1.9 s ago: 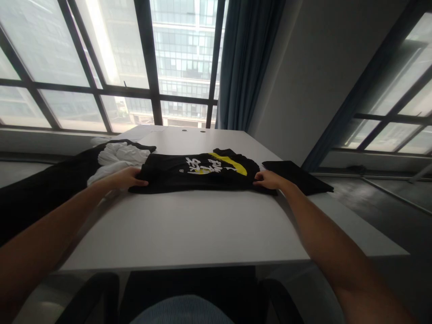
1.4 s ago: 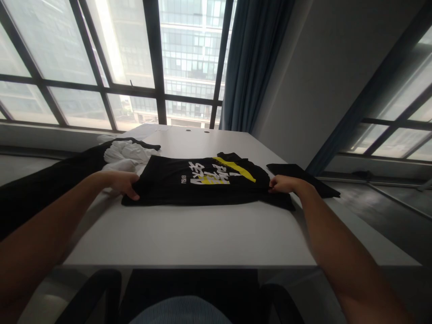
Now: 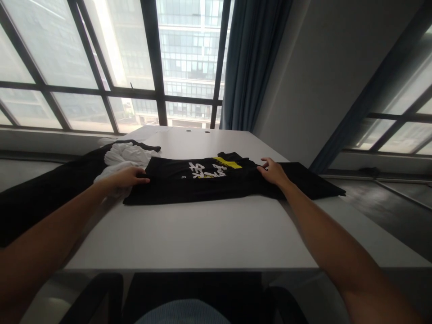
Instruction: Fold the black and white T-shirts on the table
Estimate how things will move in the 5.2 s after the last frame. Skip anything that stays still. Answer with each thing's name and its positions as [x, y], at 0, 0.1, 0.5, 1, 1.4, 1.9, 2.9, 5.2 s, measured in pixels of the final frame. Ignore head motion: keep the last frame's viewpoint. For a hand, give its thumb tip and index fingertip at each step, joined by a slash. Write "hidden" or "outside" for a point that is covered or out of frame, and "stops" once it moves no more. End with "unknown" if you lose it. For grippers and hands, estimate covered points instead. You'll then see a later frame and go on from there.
black printed T-shirt: [204, 180] [204, 181] [205, 180] [210, 180] [209, 180] [206, 180] [210, 180] [208, 194]
right hand: [258, 167]/[261, 160] [259, 170]/[265, 164] [277, 194]/[279, 189] [274, 174]/[272, 172] [280, 189]/[276, 181] [268, 181]/[269, 177] [268, 182]/[266, 177] [265, 180]/[264, 179]

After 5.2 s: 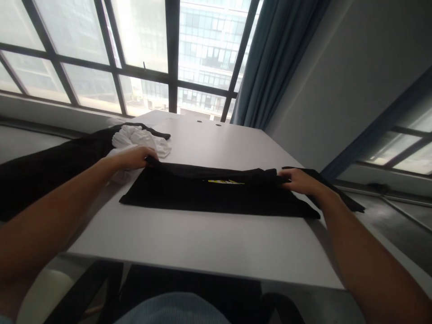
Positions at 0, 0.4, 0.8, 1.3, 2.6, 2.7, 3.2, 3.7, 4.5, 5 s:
black printed T-shirt: [217, 191] [215, 189] [216, 187] [214, 189] [214, 178] stops
left hand: [152, 163]/[157, 161] [160, 167]/[156, 167] [153, 157]/[154, 156] [153, 170]/[148, 168] [153, 168]/[149, 163] [151, 169]/[147, 164] [148, 168]/[144, 163] [148, 172]/[142, 167] [150, 172]/[143, 167] [146, 174]/[141, 166]
right hand: [279, 184]/[278, 182] [269, 189]/[266, 180] [272, 177]/[270, 170] [275, 191]/[276, 194] [277, 186]/[277, 185] [279, 188]/[280, 188] [289, 193]/[284, 188] [288, 199]/[283, 195] [290, 201]/[285, 197] [288, 204]/[285, 199]

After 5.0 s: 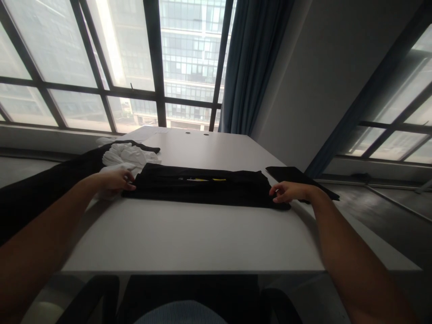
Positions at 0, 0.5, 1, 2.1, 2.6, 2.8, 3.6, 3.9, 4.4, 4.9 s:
black printed T-shirt: [203, 186] [203, 186] [202, 186] [204, 186] [206, 189] [206, 188] [184, 173] [184, 169] [191, 175] [202, 181]
left hand: [138, 188]/[132, 182] [157, 178]/[158, 175] [154, 176]/[156, 174] [151, 165]/[153, 166] [162, 166]/[161, 166] [161, 168]/[159, 169] [153, 178]/[156, 174] [156, 180]/[159, 181] [177, 193]/[175, 194] [180, 201]/[183, 196]
right hand: [271, 201]/[270, 198] [243, 185]/[246, 183] [251, 186]/[245, 183] [245, 192]/[253, 196] [254, 179]/[252, 173] [254, 182]/[255, 180] [200, 142]/[200, 132] [203, 176]/[192, 172] [215, 188]/[211, 191] [231, 191]/[223, 192]

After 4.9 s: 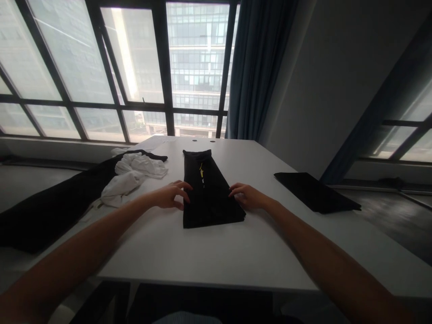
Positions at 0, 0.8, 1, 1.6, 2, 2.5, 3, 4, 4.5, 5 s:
black printed T-shirt: [207, 188] [198, 188] [199, 186] [199, 186] [200, 186] [199, 191] [198, 184] stops
left hand: [185, 208]/[188, 204] [183, 184]/[179, 186] [183, 188]/[181, 182] [185, 193]/[184, 180] [176, 201]/[181, 193] [180, 200]/[182, 199] [183, 171]/[178, 168] [191, 178]/[185, 173] [189, 174]/[184, 169] [171, 187]/[174, 181]
right hand: [237, 199]/[229, 199] [224, 183]/[224, 183] [222, 188]/[222, 185] [224, 198]/[219, 191] [233, 198]/[222, 193] [230, 195]/[226, 198] [218, 169]/[221, 166] [206, 180]/[213, 174] [208, 180]/[215, 176] [211, 181]/[216, 184]

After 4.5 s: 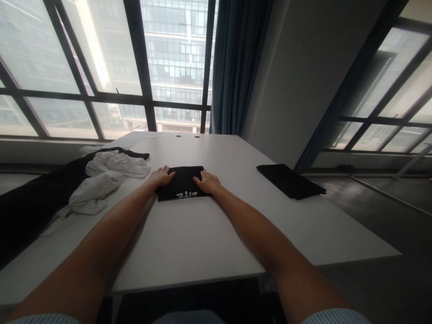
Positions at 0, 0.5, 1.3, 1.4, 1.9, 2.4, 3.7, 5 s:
black printed T-shirt: [184, 182] [184, 182] [248, 168] [254, 166] [282, 156] [288, 174] [291, 176] [291, 176]
white T-shirt: [107, 177] [107, 177] [107, 177] [107, 177] [107, 177] [107, 177] [149, 181] [188, 187]
left hand: [174, 172]/[168, 167] [155, 187]/[157, 180] [157, 186]/[157, 181] [157, 186]/[156, 181] [156, 186]/[155, 181] [156, 186]/[155, 180] [173, 198]/[175, 196] [122, 156]/[125, 163]
right hand: [194, 177]/[201, 173] [197, 177]/[202, 180] [263, 155]/[264, 152] [268, 150]/[269, 148] [303, 145]/[314, 141] [263, 177]/[269, 171] [228, 182]/[225, 174] [240, 155]/[242, 153]

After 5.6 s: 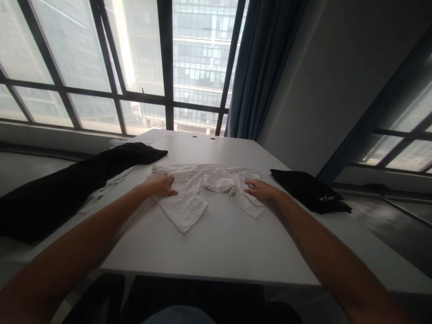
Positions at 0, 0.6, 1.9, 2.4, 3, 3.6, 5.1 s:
white T-shirt: [206, 187] [206, 194] [206, 196] [207, 196] [205, 180] [203, 175] [209, 178]
left hand: [176, 192]/[173, 182] [160, 186]/[161, 175] unknown
right hand: [244, 191]/[243, 184] [262, 188]/[261, 186] [251, 158]/[253, 159] [234, 171]/[240, 169] [232, 161]/[236, 160] [252, 183]/[254, 179] [266, 191]/[269, 188]

